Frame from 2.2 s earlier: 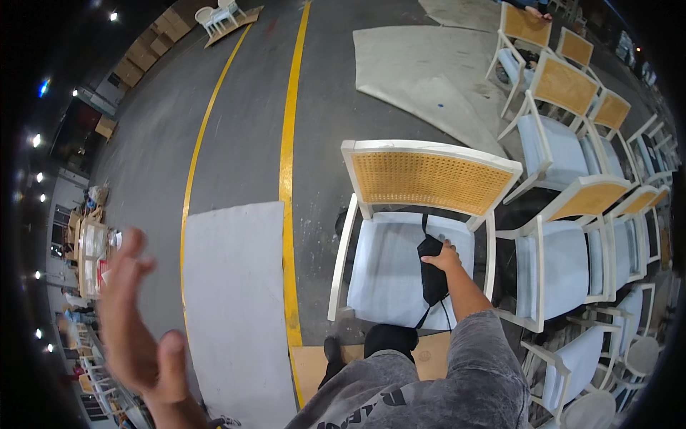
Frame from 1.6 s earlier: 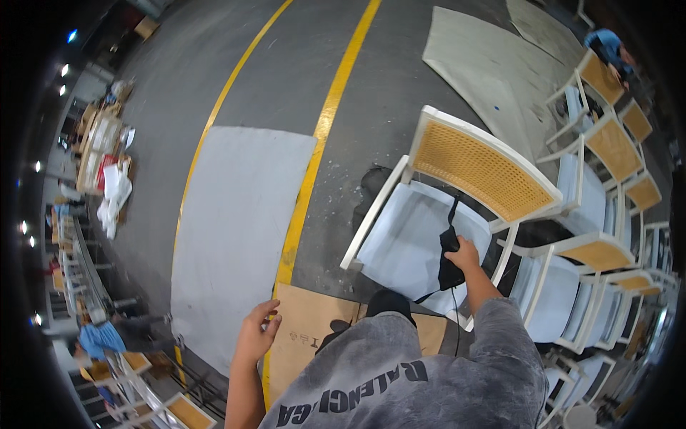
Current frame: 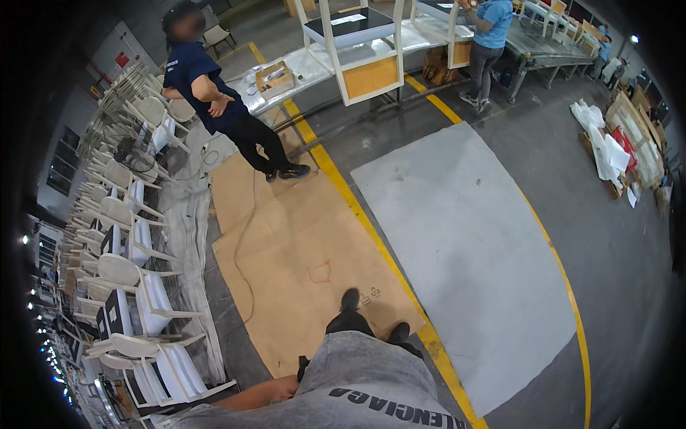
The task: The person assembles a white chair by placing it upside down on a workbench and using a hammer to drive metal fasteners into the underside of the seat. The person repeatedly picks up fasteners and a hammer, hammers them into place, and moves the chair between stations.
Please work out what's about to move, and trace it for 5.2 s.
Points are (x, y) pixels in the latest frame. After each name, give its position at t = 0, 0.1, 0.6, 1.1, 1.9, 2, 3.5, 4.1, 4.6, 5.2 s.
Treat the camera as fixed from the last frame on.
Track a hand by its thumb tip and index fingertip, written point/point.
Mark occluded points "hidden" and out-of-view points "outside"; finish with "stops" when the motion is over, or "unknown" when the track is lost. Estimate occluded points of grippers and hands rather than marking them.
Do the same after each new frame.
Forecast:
black waist bag with straps: (302, 370) (307, 350) (292, 286) (293, 253) (430, 152) (416, 143) (381, 142) (379, 145) (385, 145) (389, 144)
left hand: (315, 393)/(315, 392) (319, 375)/(320, 375) (294, 311)/(297, 315) (302, 254)/(300, 269) (352, 151)/(349, 159) (355, 143)/(351, 147) (371, 151)/(361, 159) (364, 152)/(361, 156) (380, 154)/(375, 150) (359, 155)/(360, 160)
right hand: (447, 351)/(446, 356) (447, 344)/(446, 351) (429, 326)/(424, 336) (453, 315)/(443, 325) (430, 148)/(424, 150) (413, 145)/(409, 147) (381, 139)/(383, 140) (378, 138)/(381, 140) (378, 145)/(380, 148) (384, 149)/(386, 152)

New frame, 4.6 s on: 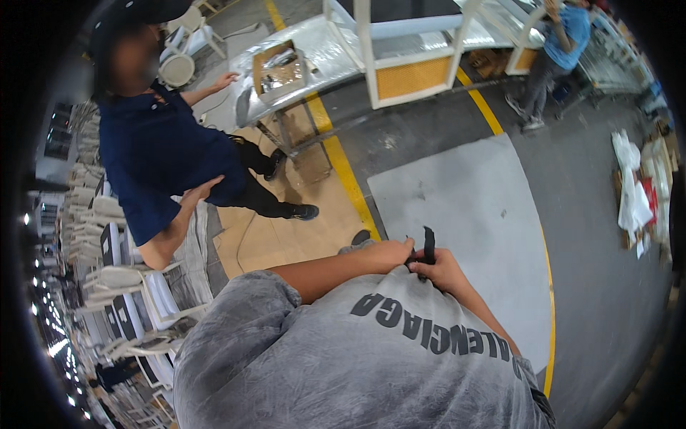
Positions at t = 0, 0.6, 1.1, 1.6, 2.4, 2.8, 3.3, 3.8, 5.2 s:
black waist bag with straps: (418, 255) (423, 255) (422, 254) (428, 259) (412, 260) (415, 265) (411, 259) (387, 252) hidden
white cane-back chair with black underside: (413, 38) (413, 38) (413, 38) (413, 38) (413, 38) (413, 38) (413, 38) (413, 38) outside
left hand: (408, 268)/(404, 249) (383, 267)/(383, 262) (372, 260)/(369, 254) (332, 290)/(340, 279) (385, 264)/(384, 264) (384, 265)/(387, 272) (375, 269)/(385, 264) (375, 260)/(379, 255) (369, 9)/outside
right hand: (410, 266)/(411, 261) (415, 267)/(416, 263) (439, 269)/(441, 266) (453, 288)/(451, 287) (423, 270)/(419, 272) (420, 274)/(415, 276) (435, 279)/(433, 281) (432, 267)/(432, 268) (448, 31)/(448, 37)

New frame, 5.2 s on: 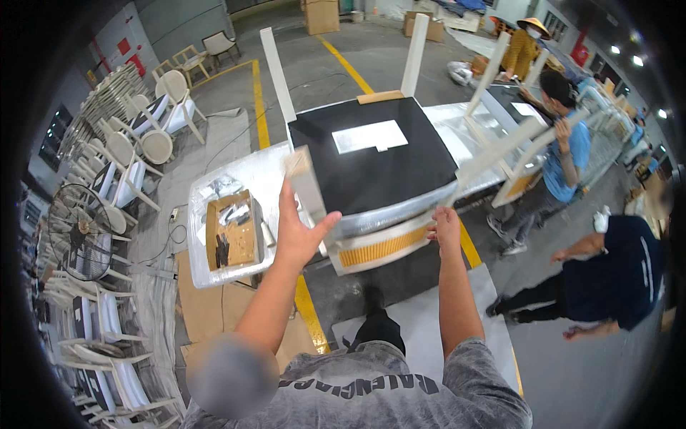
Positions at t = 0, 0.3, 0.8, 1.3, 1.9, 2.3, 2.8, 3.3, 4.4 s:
left hand: (330, 215)/(299, 183) (329, 225)/(310, 204) (240, 261)/(239, 262) (247, 246)/(246, 248) (218, 265)/(217, 268) (237, 247)/(236, 248) (247, 242)/(245, 242) (245, 234)/(241, 235) (371, 281)/(370, 280)
right hand: (435, 207)/(434, 210) (428, 197)/(436, 208) (407, 177)/(419, 186) (407, 239)/(417, 245) (356, 278)/(369, 287) (390, 291)/(396, 300) (413, 310)/(417, 320) (421, 309)/(423, 319) (491, 207)/(492, 217)

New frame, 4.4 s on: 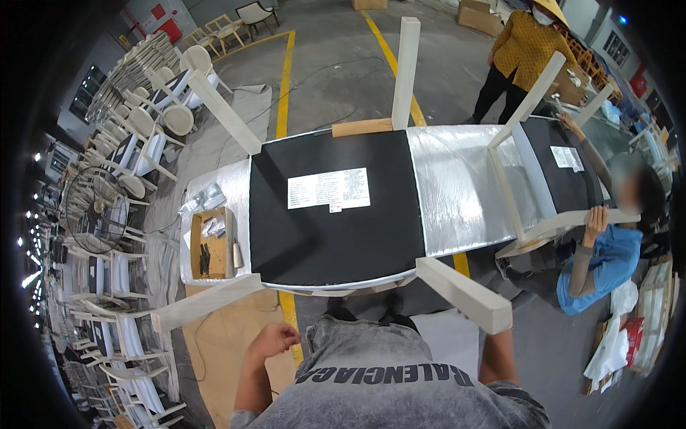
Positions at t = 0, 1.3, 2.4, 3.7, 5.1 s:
small hammer with pale handle: hidden hidden (644, 226) (353, 138) (356, 151)
folded brown cardboard piece: (362, 128) (362, 128) (362, 128) (342, 135) (355, 189)
left hand: (295, 339)/(296, 337) (314, 139)/(312, 138) (300, 142)/(298, 138) (316, 150)/(316, 148) (333, 161)/(338, 136)
right hand: (460, 294)/(458, 303) (569, 298)/(579, 292) (626, 223)/(629, 215) (360, 138)/(352, 120) (340, 160)/(342, 163)

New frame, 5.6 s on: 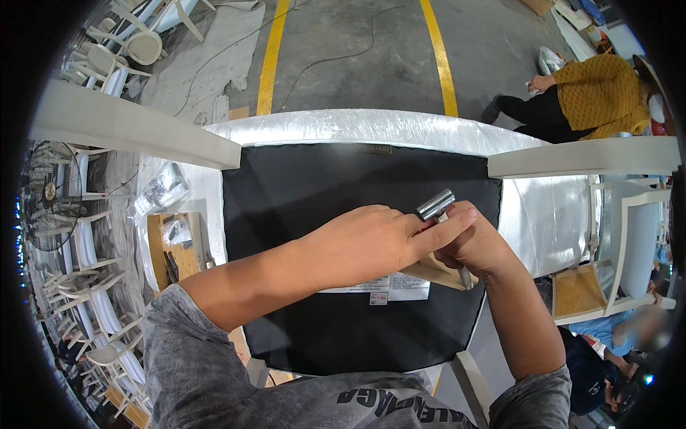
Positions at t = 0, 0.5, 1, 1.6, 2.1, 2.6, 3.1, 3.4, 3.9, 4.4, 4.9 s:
small hammer with pale handle: (446, 225) (466, 188) (427, 135) (402, 136) (398, 131) (399, 134) (397, 134) (397, 132) (417, 136) (410, 142) (418, 137)
left hand: (411, 247)/(466, 211) (370, 150)/(375, 136) (371, 157)/(377, 144) stops
right hand: (423, 239)/(424, 241) (440, 194)/(442, 195) (406, 141)/(408, 143) (397, 149)/(403, 147) (396, 146)/(400, 137) (395, 145)/(403, 141) (394, 147)/(402, 141) (394, 145)/(399, 139) (414, 145)/(417, 138) (419, 146)/(423, 138) (427, 146)/(432, 142)

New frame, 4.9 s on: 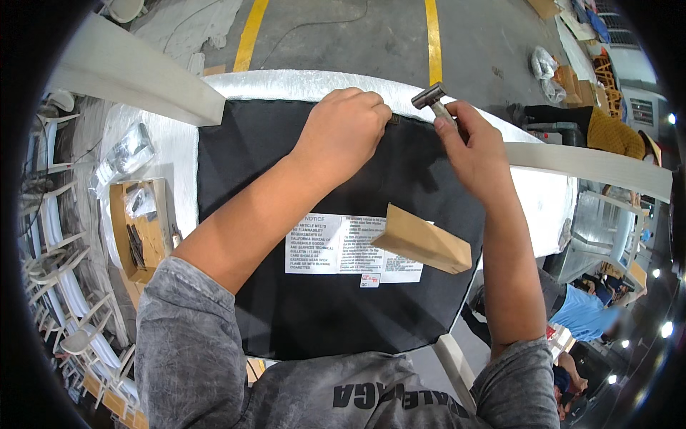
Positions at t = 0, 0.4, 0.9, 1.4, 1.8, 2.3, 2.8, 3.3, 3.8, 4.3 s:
small hammer with pale handle: (442, 114) (428, 177) (427, 182) (427, 182) (427, 182) (427, 182) (427, 182) (427, 182) (429, 181) (441, 143)
right hand: (441, 124)/(445, 120) (432, 181)/(436, 169) (400, 200)/(400, 194) (393, 202)/(397, 195) (391, 196)/(391, 188) (415, 120)/(415, 118) (408, 122)/(410, 115) (410, 122)/(408, 113) (451, 185)/(459, 169) (453, 175)/(455, 155)

